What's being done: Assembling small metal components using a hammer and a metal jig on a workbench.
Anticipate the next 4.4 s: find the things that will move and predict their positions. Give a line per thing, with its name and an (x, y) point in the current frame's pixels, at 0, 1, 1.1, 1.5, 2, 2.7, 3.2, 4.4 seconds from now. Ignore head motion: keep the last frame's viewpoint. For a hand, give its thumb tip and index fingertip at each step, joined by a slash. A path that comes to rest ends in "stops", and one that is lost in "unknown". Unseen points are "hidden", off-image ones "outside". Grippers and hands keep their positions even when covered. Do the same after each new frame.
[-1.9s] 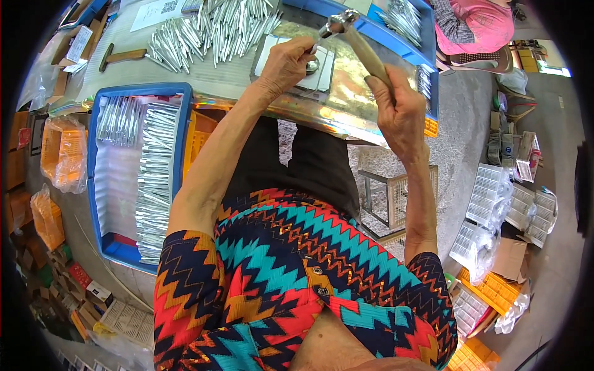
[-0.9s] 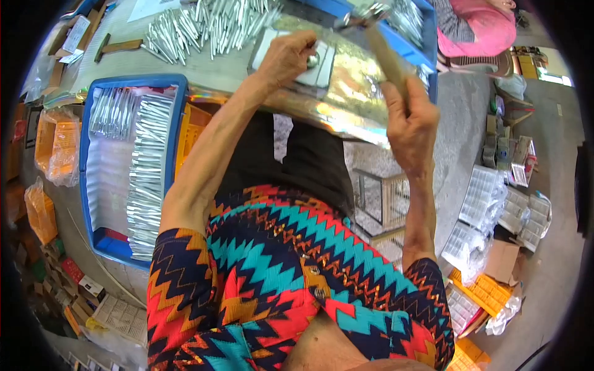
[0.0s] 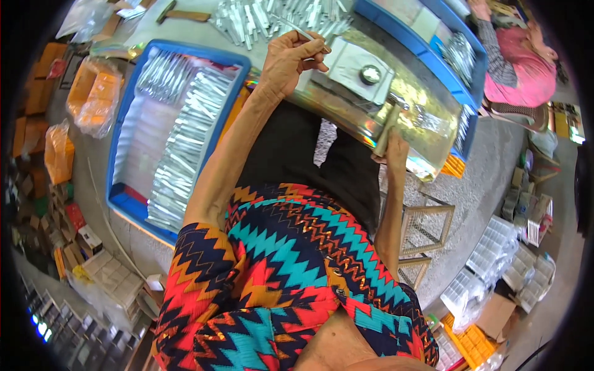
slim silver metal rod: (303, 32) (225, 75) (228, 73) (223, 74) hidden hidden hidden hidden
left hand: (319, 41)/(323, 40) (234, 71)/(236, 78) (235, 73)/(236, 78) (235, 79)/(232, 80) (227, 67)/(234, 79) (229, 68)/(233, 79) (280, 40)/(276, 37) (292, 60)/(294, 51)
right hand: (393, 130)/(381, 140) (391, 132)/(384, 139) (391, 133)/(383, 139) (389, 133)/(382, 138) (391, 133)/(385, 137) (390, 134)/(383, 137) (389, 132)/(382, 138) (417, 129)/(418, 126)

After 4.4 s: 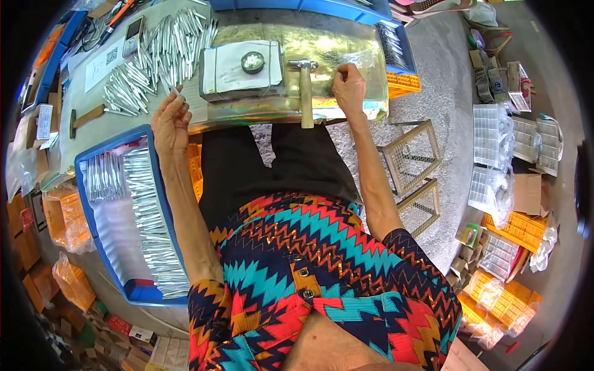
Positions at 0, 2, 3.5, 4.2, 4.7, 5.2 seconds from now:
slim silver metal rod: (174, 90) (215, 102) (236, 95) (223, 93) (226, 72) (230, 43)
left hand: (180, 99)/(179, 89) (234, 112)/(237, 106) (243, 95)/(248, 89) (251, 95)/(250, 91) (246, 76)/(248, 76) (243, 52)/(245, 50)
right hand: (339, 74)/(339, 71) (335, 67)/(334, 64) (265, 94)/(267, 92) (268, 93)/(266, 99) (265, 85)/(259, 87) (256, 75)/(248, 66)

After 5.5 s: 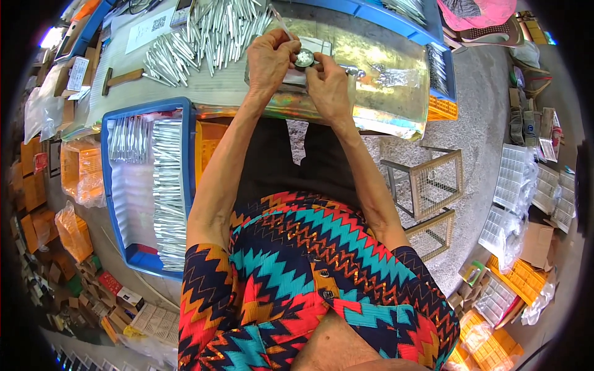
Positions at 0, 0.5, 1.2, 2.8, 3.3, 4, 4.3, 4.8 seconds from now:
slim silver metal rod: (285, 28) (295, 22) (299, 29) (307, 25) (307, 29) (304, 31) (304, 32) (306, 37)
right hand: (312, 69)/(316, 54) (338, 87)/(338, 76) (340, 92)/(339, 85) (296, 27)/(305, 30) (320, 40)/(318, 38) (308, 69)/(317, 64) (306, 73)/(313, 71) (361, 91)/(363, 89)

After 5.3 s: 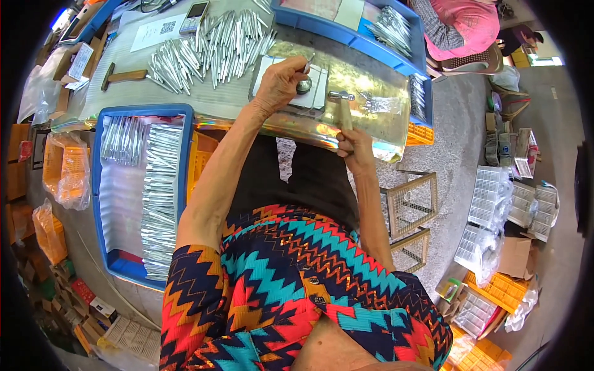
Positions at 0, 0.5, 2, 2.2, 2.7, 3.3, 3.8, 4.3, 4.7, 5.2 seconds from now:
ball-peen hammer with pale wooden handle: (345, 119) (368, 64) (358, 106) (344, 118) (338, 122) stops
slim silver metal rod: (308, 65) (310, 66) (303, 55) (280, 53) (281, 60) (160, 106) (168, 142) hidden hidden hidden
left hand: (304, 73)/(301, 72) (306, 75)/(303, 71) (304, 70)/(303, 65) (293, 61)/(294, 58) (287, 60)/(288, 59) (181, 107)/(177, 105) (180, 137)/(176, 143) (177, 108)/(173, 109) (208, 81)/(206, 76) (207, 82)/(202, 74)
right hand: (345, 127)/(344, 129) (376, 93)/(381, 85) (360, 119)/(358, 130) (348, 123)/(341, 130) (346, 131)/(334, 141) (350, 140)/(340, 151) (348, 140)/(338, 151) (347, 142)/(337, 153) (346, 149)/(340, 151) (359, 132)/(354, 129)

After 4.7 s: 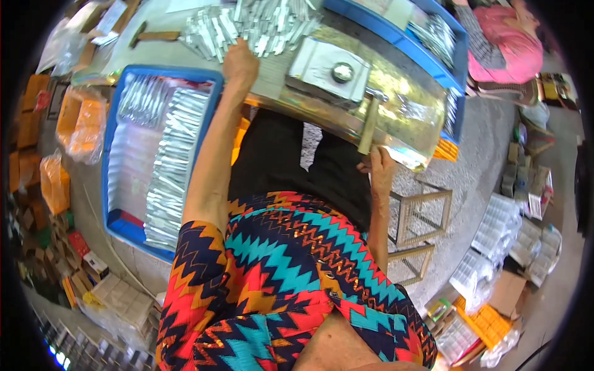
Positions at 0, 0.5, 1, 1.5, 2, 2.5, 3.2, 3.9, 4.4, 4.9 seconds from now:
slim silver metal rod: hidden hidden hidden (257, 52) (290, 52) (319, 77) (323, 85) (321, 85) (322, 83) (322, 78)
left hand: (246, 53)/(244, 48) (245, 53)/(240, 45) (249, 52)/(242, 41) (259, 68)/(250, 56) (300, 69)/(306, 66) (326, 82)/(330, 81) (332, 86)/(335, 86) (331, 88)/(334, 86) (344, 96)/(342, 95) (339, 89)/(338, 90)
right hand: (375, 149)/(368, 150) (391, 135)/(387, 131) (394, 110)/(397, 112) (402, 108)/(406, 112) (403, 105)/(403, 101) (353, 96)/(349, 97) (354, 103)/(353, 103) (351, 105)/(353, 105) (353, 106)/(351, 111) (351, 111)/(347, 104)

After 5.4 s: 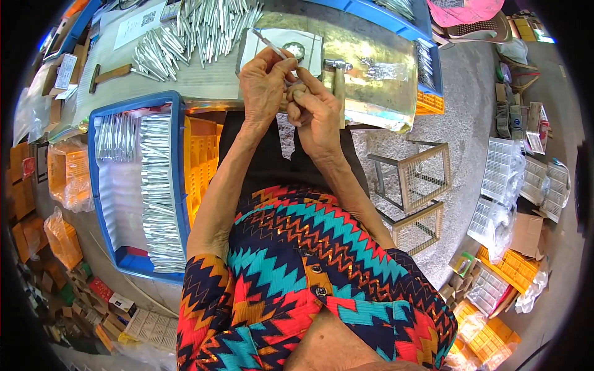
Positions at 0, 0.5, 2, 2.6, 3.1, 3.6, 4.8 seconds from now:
ball-peen hammer with pale wooden handle: (340, 90) (340, 90) (339, 91) (334, 24) (337, 26) (353, 31) (337, 96)
slim silver metal rod: (275, 49) (278, 25) (301, 28) (302, 35) (304, 33) (310, 30) (190, 75)
left hand: (291, 60)/(293, 60) (288, 35)/(290, 35) (298, 42)/(296, 38) (301, 42)/(296, 38) (304, 42)/(297, 37) (303, 45)/(297, 41) (204, 77)/(202, 73)
right hand: (300, 92)/(295, 68) (334, 95)/(330, 73) (343, 105)/(339, 105) (365, 59)/(376, 51) (370, 65)/(380, 66) (375, 62)/(387, 67) (350, 106)/(339, 116)

